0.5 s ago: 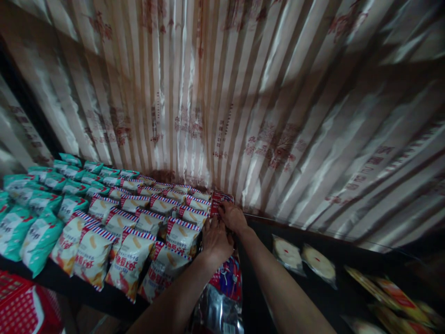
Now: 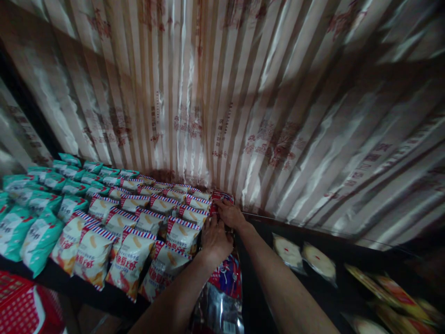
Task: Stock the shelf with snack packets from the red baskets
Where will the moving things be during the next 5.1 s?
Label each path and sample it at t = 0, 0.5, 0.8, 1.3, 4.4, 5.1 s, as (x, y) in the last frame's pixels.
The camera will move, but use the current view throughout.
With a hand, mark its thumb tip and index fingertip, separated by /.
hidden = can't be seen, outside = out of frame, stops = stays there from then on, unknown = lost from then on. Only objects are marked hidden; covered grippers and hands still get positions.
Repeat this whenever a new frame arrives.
left hand: (228, 235)/(223, 221) (228, 236)/(221, 217) (229, 236)/(221, 218) (229, 234)/(221, 217) outside outside
right hand: (219, 209)/(214, 203) (218, 209)/(213, 203) (219, 208)/(214, 201) (231, 202)/(226, 198) outside unknown

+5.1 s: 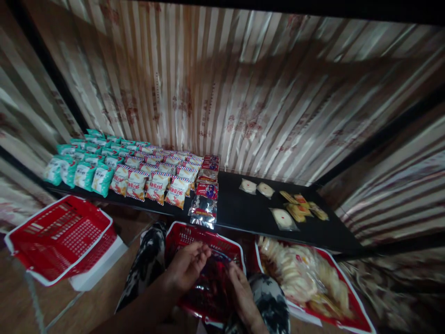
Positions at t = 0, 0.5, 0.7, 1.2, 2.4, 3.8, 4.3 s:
red and silver snack packet: (216, 266) (221, 259) (225, 257) (228, 239) (209, 180) (209, 174) (209, 173)
left hand: (203, 243)/(201, 244) (202, 236)/(202, 236) (206, 243)/(202, 243) (216, 247)/(213, 253) (204, 197)/(205, 190) stops
right hand: (228, 263)/(220, 264) (230, 260)/(228, 266) (237, 255)/(233, 254) (239, 241)/(236, 237) (217, 178)/(218, 174) (200, 179)/(205, 173) (202, 178)/(206, 172)

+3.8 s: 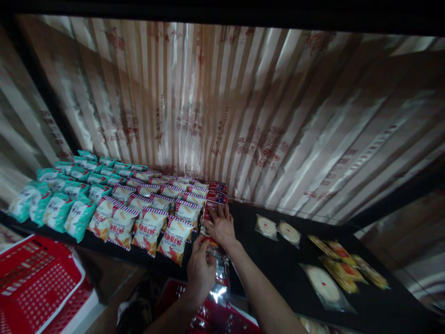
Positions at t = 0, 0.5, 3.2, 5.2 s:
red and silver snack packet: hidden hidden outside (236, 297)
right hand: (204, 220)/(210, 209) (206, 218)/(211, 208) outside (247, 300)/(251, 277)

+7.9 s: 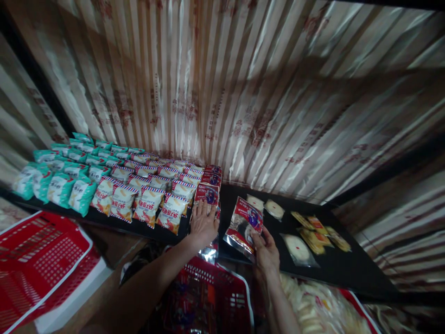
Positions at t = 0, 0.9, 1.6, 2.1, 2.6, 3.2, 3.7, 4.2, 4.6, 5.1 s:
red and silver snack packet: (244, 228) (210, 199) (206, 197) (204, 203) (204, 203) (205, 199) (205, 199) (206, 200) (206, 199) (208, 196)
left hand: (218, 220)/(215, 206) (217, 237)/(214, 220) (214, 236)/(214, 221) (195, 250)/(201, 237) (181, 254)/(181, 239) (189, 247)/(186, 235) (189, 243)/(186, 231) (192, 232)/(193, 228) (192, 232)/(192, 228) (214, 206)/(219, 196)
right hand: (252, 229)/(260, 225) (217, 198)/(225, 190) (212, 203)/(214, 198) (220, 206)/(220, 201) (232, 260)/(235, 251) (196, 201)/(201, 193) (200, 204)/(208, 194) (200, 205)/(206, 195) (200, 205)/(206, 194) (201, 209)/(202, 196)

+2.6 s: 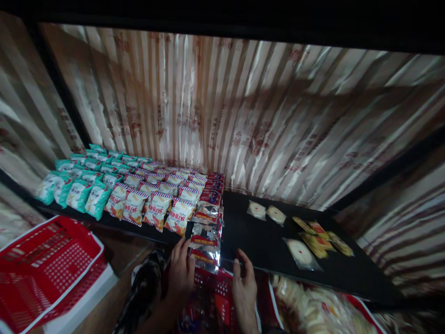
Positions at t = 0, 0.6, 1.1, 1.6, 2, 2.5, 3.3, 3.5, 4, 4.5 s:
red and silver snack packet: (208, 209) (210, 203) (210, 204) (210, 204) (210, 204) (212, 200) stops
left hand: (189, 254)/(188, 241) (196, 248)/(192, 237) (195, 244)/(192, 233) (199, 233)/(199, 231) (199, 233)/(198, 231) (219, 209)/(223, 200) (222, 194)/(220, 186) stops
right hand: (237, 259)/(239, 252) (202, 205)/(206, 197) (205, 208)/(212, 199) (205, 209)/(210, 200) (205, 209)/(210, 199) (206, 213)/(207, 201) (207, 211)/(211, 202) (207, 211)/(212, 202) (209, 210)/(209, 203) (225, 188)/(222, 186)

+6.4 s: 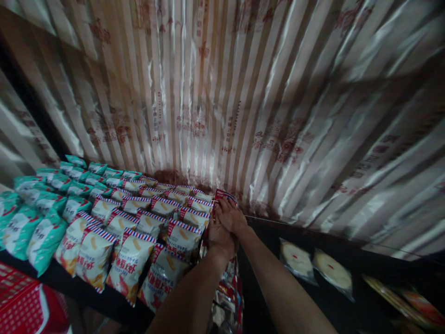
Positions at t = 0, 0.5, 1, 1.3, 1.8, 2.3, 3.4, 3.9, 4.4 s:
red and silver snack packet: (221, 235) (222, 237) (221, 236) (222, 235) (222, 230) (222, 231) (223, 231) (222, 235) (215, 254)
left hand: (239, 227)/(240, 211) (237, 225)/(240, 210) (237, 229)/(237, 210) (239, 228)/(237, 211) (235, 230)/(234, 213) (236, 231)/(232, 214) (240, 231)/(232, 214) (253, 242)/(245, 223) outside/(168, 330)

